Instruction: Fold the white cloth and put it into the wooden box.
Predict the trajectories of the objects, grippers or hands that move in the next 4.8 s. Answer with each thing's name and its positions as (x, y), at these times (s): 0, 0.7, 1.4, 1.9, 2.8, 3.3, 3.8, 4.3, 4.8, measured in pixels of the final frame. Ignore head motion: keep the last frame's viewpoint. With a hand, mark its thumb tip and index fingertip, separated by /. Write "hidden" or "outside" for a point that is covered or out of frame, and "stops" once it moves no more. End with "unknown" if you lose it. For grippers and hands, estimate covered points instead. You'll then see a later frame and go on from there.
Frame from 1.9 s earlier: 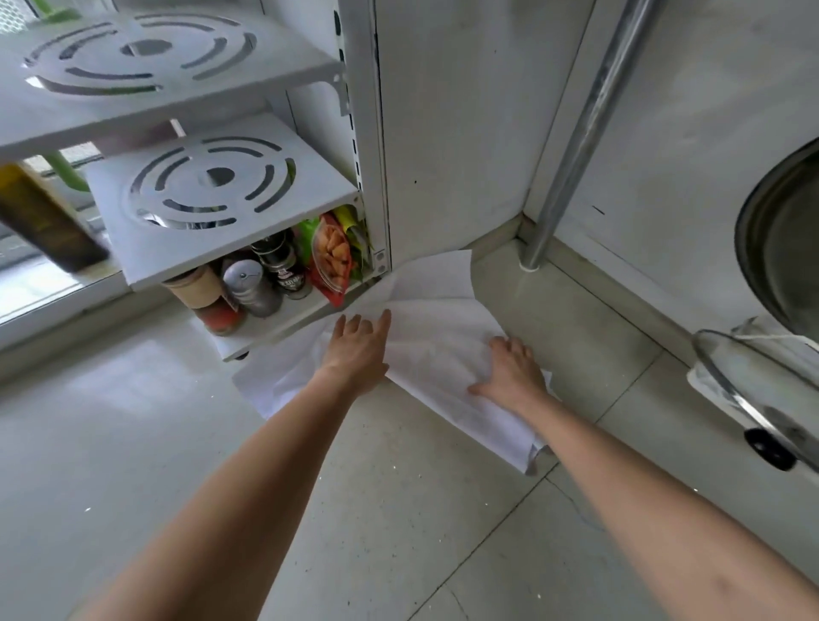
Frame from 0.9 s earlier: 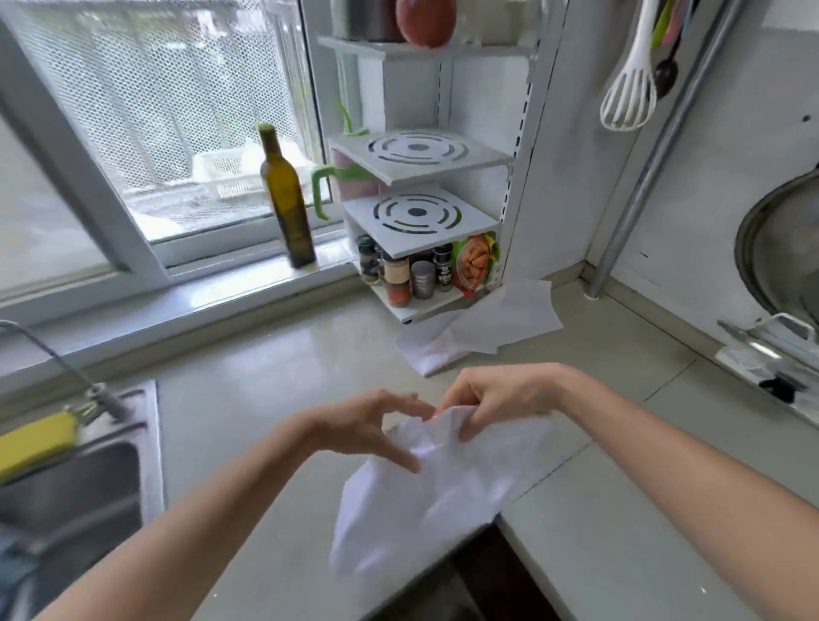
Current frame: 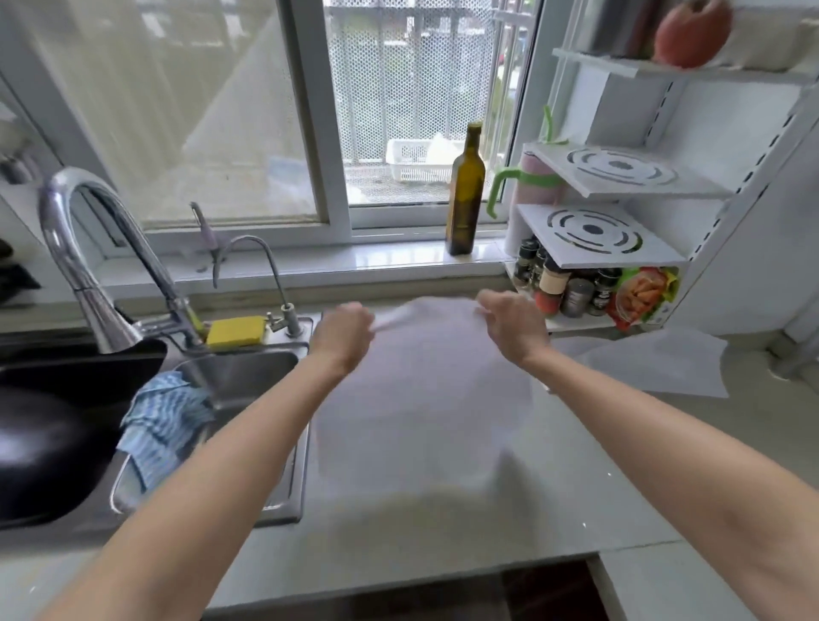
white cloth: (422, 391) (408, 439) (422, 465) (408, 464) (417, 456) (417, 453) (419, 441) (433, 425) (432, 421)
left hand: (367, 330)/(362, 333) (369, 496)/(360, 491) (373, 437)/(365, 450) (363, 412)/(366, 421) (363, 408)/(367, 411) (420, 491)/(417, 418) (427, 487)/(419, 409) (404, 437)/(399, 403) (453, 452)/(453, 430)
right hand: (492, 308)/(490, 321) (499, 488)/(492, 496) (471, 428)/(483, 438) (463, 410)/(465, 415) (456, 400)/(461, 411) (459, 403)/(460, 412) (467, 449)/(472, 416) (453, 438)/(462, 408) (479, 401)/(475, 386)

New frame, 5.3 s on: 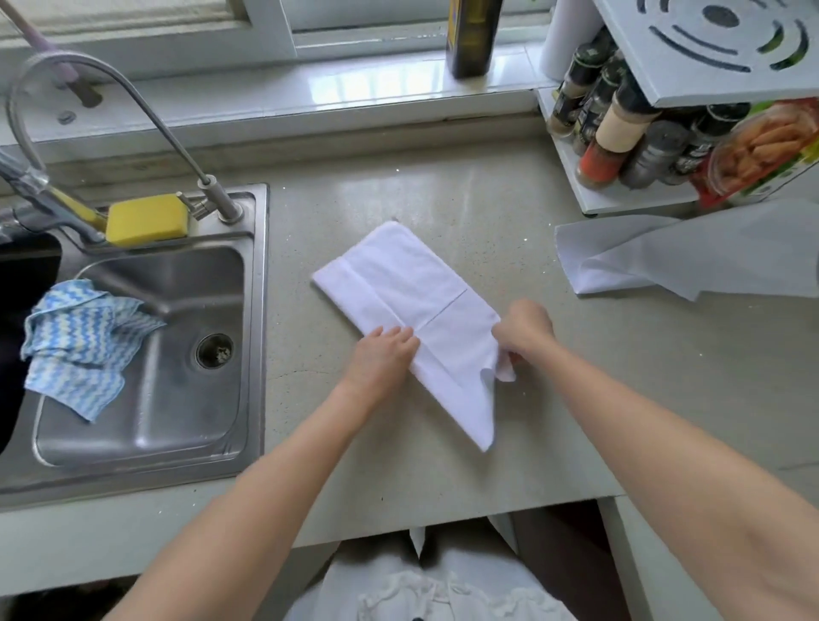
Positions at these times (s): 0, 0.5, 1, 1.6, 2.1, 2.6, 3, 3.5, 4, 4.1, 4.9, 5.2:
white cloth: (420, 320) (424, 345) (416, 328) (413, 314) (415, 295) (414, 294) (415, 295) (405, 292) (411, 285) stops
left hand: (398, 347)/(412, 339) (393, 431)/(416, 384) (400, 397)/(392, 416) (364, 301)/(355, 325) (359, 258)/(360, 278) (351, 263)/(351, 269) (352, 261)/(348, 270) (374, 274)/(379, 246) (355, 307)/(347, 305) (360, 309)/(349, 305) (380, 290)/(371, 254) (385, 291)/(375, 254)
right hand: (506, 329)/(507, 333) (448, 423)/(445, 373) (475, 411)/(455, 407) (443, 298)/(447, 305) (448, 257)/(453, 260) (451, 246)/(457, 253) (449, 245)/(458, 251) (429, 253)/(429, 224) (391, 281)/(394, 245) (391, 281)/(392, 245) (395, 307)/(400, 271) (446, 294)/(460, 257)

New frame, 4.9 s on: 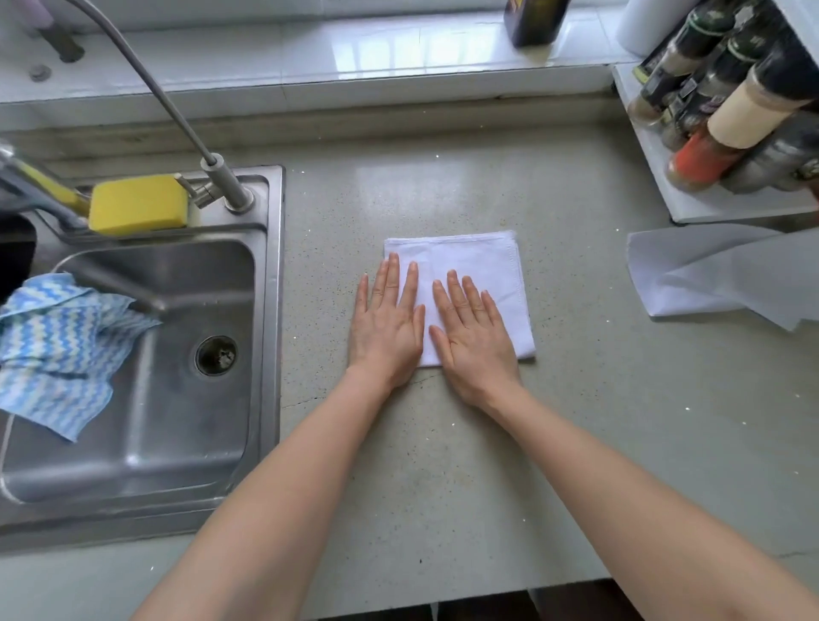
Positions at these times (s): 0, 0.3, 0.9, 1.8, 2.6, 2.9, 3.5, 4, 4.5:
white cloth: (458, 297) (454, 299) (453, 300) (458, 287) (455, 344) stops
left hand: (417, 301)/(408, 257) (423, 303)/(412, 257) (424, 280)/(410, 232) (428, 346)/(419, 286) (388, 317)/(381, 328) (375, 325)/(379, 320) (373, 319)/(381, 314) (379, 318)/(386, 315) (437, 332)/(436, 289)
right hand: (434, 323)/(442, 279) (497, 309)/(515, 266) (484, 276)/(501, 236) (504, 326)/(466, 290) (522, 334)/(529, 347) (526, 320)/(528, 324) (527, 318)/(530, 319) (468, 328)/(470, 283) (448, 339)/(457, 295)

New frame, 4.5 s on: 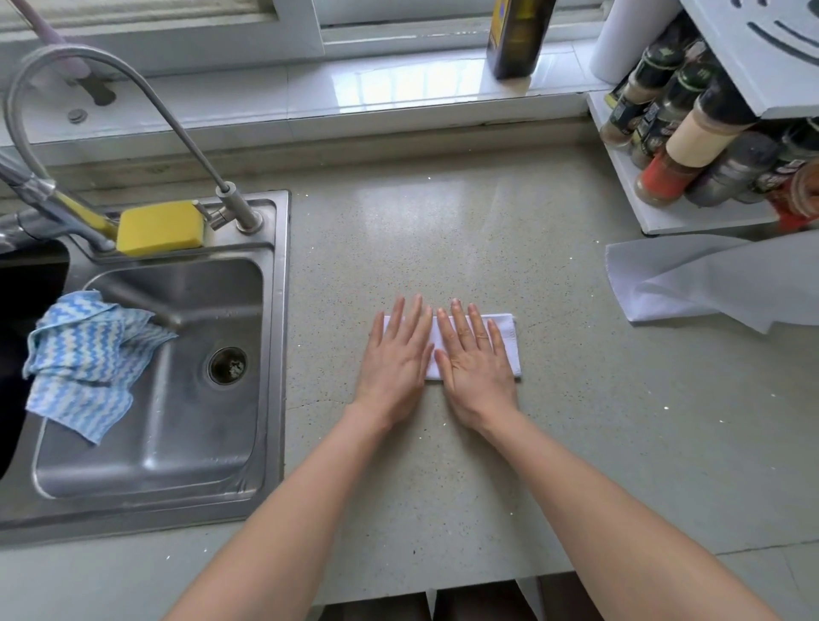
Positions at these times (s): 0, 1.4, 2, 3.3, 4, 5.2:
white cloth: (448, 347) (218, 396) hidden hidden hidden hidden
left hand: (428, 339)/(427, 299) (109, 430)/(106, 454) unknown
right hand: (439, 346)/(446, 305) (279, 346)/(269, 348) unknown

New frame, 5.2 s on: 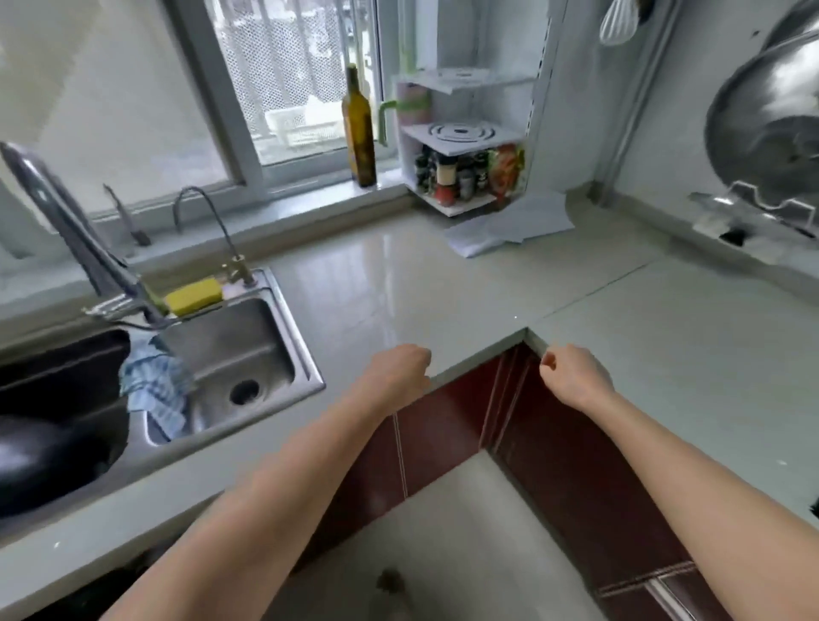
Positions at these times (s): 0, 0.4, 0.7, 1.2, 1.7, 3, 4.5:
white cloth: (512, 224) (512, 224) (512, 224) (511, 216) (474, 231) (419, 250) (409, 314)
left hand: (425, 371)/(421, 361) (451, 260)/(448, 256) (466, 241)/(461, 238) (469, 242)/(450, 221) (430, 211)/(415, 202) (336, 212)/(341, 216) (370, 314)/(364, 316)
right hand: (551, 364)/(544, 370) (546, 273)/(541, 279) (526, 238)/(525, 232) (494, 224)/(492, 231) (458, 223)/(471, 202) (436, 195)/(433, 195) (453, 277)/(458, 282)

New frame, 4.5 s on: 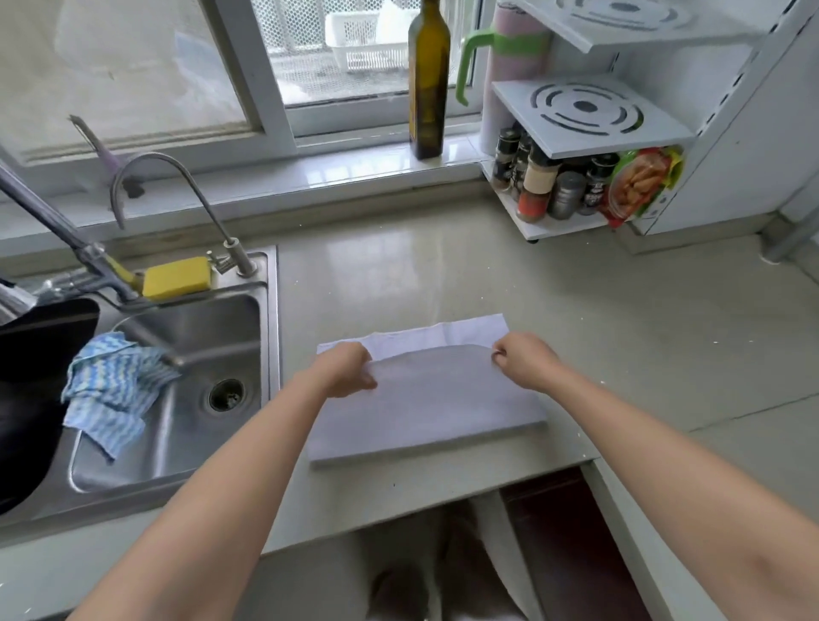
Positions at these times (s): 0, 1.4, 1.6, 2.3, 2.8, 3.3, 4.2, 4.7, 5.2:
white cloth: (425, 391) (420, 376) (419, 376) (416, 375) (413, 375) (415, 373) (423, 374) (463, 369) (432, 364)
left hand: (371, 380)/(363, 378) (348, 344)/(347, 344) (347, 346)/(347, 348) (351, 340)/(346, 346) (346, 342)/(346, 341) (394, 386)/(378, 353) (423, 424)/(406, 342) (472, 424)/(455, 332) (396, 407)/(378, 332)
right hand: (504, 350)/(509, 365) (474, 318)/(468, 319) (474, 316)/(468, 318) (475, 318)/(469, 320) (425, 379)/(426, 346) (434, 383)/(434, 349) (505, 365)/(510, 365) (546, 366)/(550, 369) (494, 316)/(496, 319)

